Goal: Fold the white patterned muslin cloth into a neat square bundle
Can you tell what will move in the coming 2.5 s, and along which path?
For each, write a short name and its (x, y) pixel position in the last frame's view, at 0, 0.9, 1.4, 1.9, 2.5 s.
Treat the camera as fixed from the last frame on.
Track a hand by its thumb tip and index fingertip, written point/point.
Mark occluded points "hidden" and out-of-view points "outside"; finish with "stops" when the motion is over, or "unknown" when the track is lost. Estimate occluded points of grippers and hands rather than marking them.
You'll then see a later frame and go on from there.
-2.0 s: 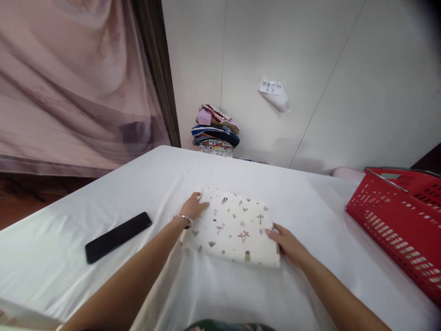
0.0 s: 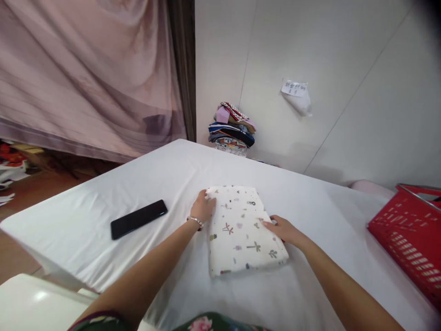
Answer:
left hand: (215, 200)/(208, 191) (235, 217)/(232, 205) unknown
right hand: (264, 221)/(266, 221) (255, 197)/(257, 199) (257, 196)/(259, 198) (245, 200)/(249, 188) (242, 222)/(248, 205)

